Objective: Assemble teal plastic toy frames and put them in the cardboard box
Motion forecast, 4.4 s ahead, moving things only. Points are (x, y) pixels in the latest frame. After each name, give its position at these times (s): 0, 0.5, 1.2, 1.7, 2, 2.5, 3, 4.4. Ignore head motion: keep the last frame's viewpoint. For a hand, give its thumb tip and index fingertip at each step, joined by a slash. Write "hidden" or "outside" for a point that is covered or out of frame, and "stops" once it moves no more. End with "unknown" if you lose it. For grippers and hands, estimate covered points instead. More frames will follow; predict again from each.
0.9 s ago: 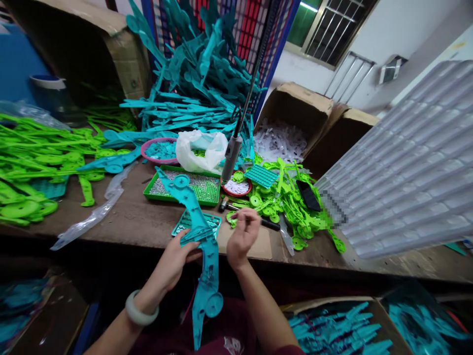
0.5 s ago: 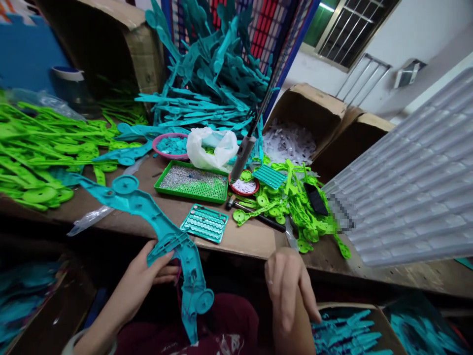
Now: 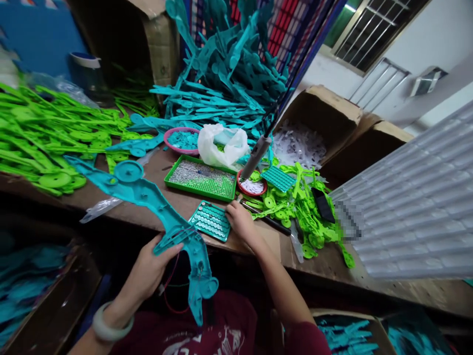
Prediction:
teal plastic bow-shaped toy frame with wires: (178, 233) (175, 230) (165, 225) (174, 230) (172, 230) (166, 216) (154, 228) (159, 235)
left hand: (186, 243)/(181, 236) (179, 243)/(171, 233) (162, 231)/(176, 218) (169, 232)/(185, 224) (165, 235)/(180, 227) (159, 222)/(177, 218) (153, 229)/(161, 225) (163, 236)/(168, 234)
right hand: (227, 213)/(225, 217) (209, 207)/(208, 208) (195, 246)/(196, 246) (199, 266)/(189, 262) (196, 267)/(189, 260) (204, 191)/(203, 192) (181, 258)/(176, 257) (160, 294)/(154, 297)

